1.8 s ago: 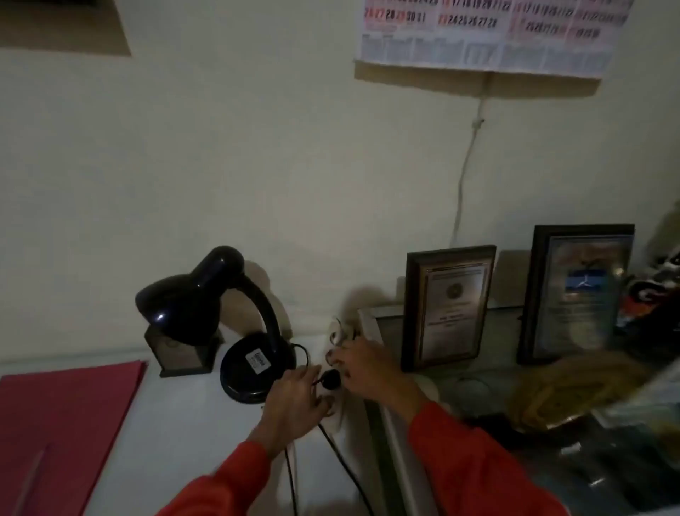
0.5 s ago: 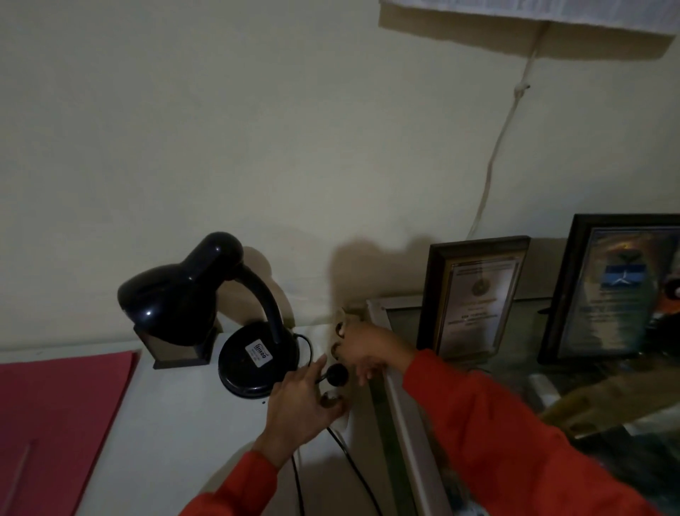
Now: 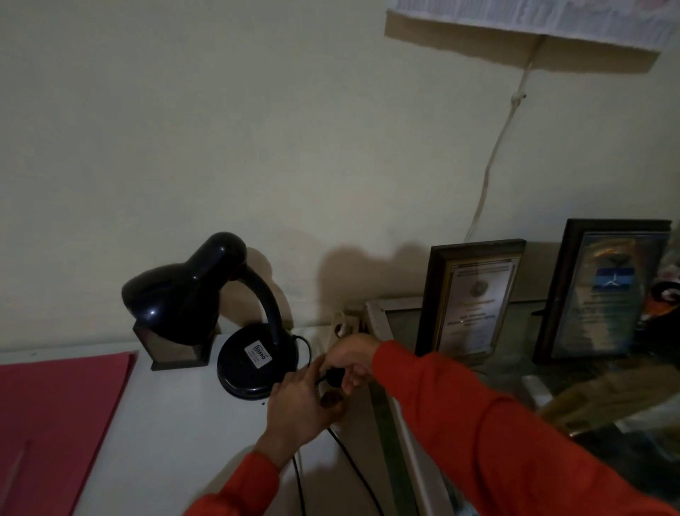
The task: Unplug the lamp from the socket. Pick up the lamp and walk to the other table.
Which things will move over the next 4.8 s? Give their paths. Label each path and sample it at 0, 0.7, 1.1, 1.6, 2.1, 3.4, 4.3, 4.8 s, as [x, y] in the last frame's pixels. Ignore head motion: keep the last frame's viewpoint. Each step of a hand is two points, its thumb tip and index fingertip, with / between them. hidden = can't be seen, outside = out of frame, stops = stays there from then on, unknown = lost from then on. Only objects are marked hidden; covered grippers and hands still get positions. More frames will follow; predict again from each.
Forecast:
black desk lamp: [228, 293] [228, 293] [228, 293] [228, 293] [231, 295] [160, 451] hidden hidden
black two-pin lamp plug: [335, 376] [337, 375] [341, 348] [339, 324] [327, 328] [469, 287] hidden hidden
left hand: [341, 399]/[327, 357] [345, 397]/[329, 350] [341, 397]/[327, 350] [291, 361]/[280, 341] [261, 280]/[249, 267] [169, 389]/[216, 397] unknown
right hand: [326, 369]/[343, 369] [326, 366]/[331, 376] [336, 343]/[336, 356] [338, 330]/[336, 345] [328, 334]/[323, 347] [457, 291]/[434, 320] unknown

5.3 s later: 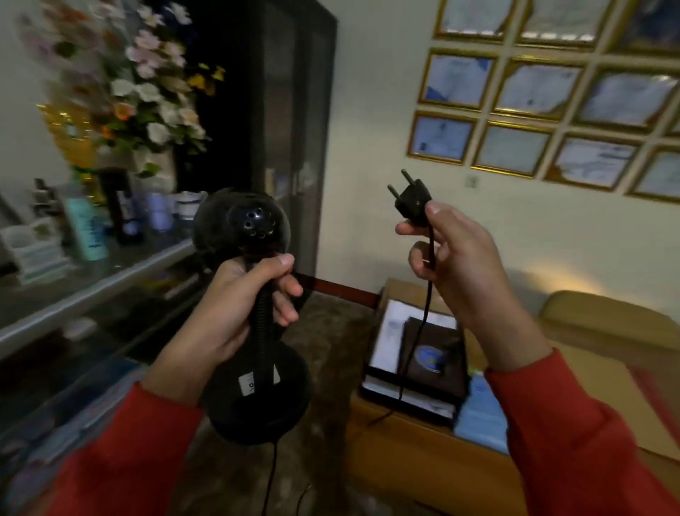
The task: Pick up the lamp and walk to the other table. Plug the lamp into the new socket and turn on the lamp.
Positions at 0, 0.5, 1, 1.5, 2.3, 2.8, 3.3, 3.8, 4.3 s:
black desk lamp: [258, 311] [518, 343] outside outside outside outside outside outside outside
black two-pin lamp plug: [413, 200] outside outside outside outside outside outside outside outside
left hand: [290, 258]/[296, 271] [569, 298]/[579, 313] outside outside outside outside outside outside outside
right hand: [424, 202]/[402, 206] outside outside outside outside outside outside outside outside

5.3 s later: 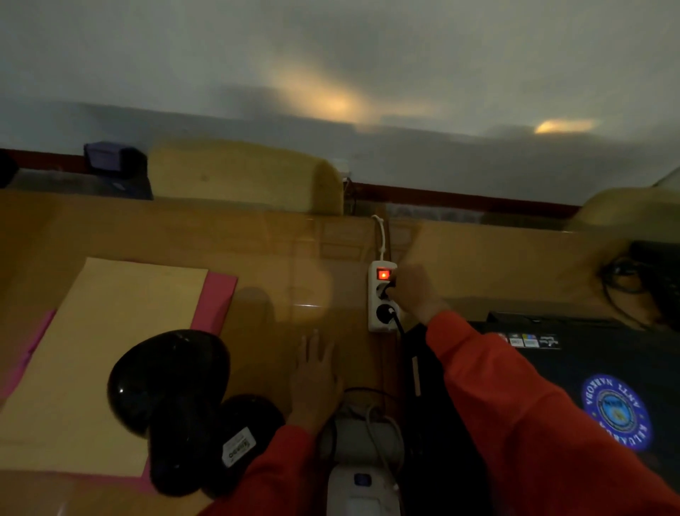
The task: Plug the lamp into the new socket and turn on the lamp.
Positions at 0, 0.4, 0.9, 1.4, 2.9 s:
black desk lamp: [191, 415] [191, 415] [191, 415] [191, 415] outside
left hand: [337, 373]/[332, 335] [339, 374]/[332, 335] [351, 383]/[348, 362] outside/[330, 508] outside
right hand: [391, 279]/[393, 278] [386, 286]/[391, 282] [401, 295]/[404, 298] [328, 429]/[323, 415] outside

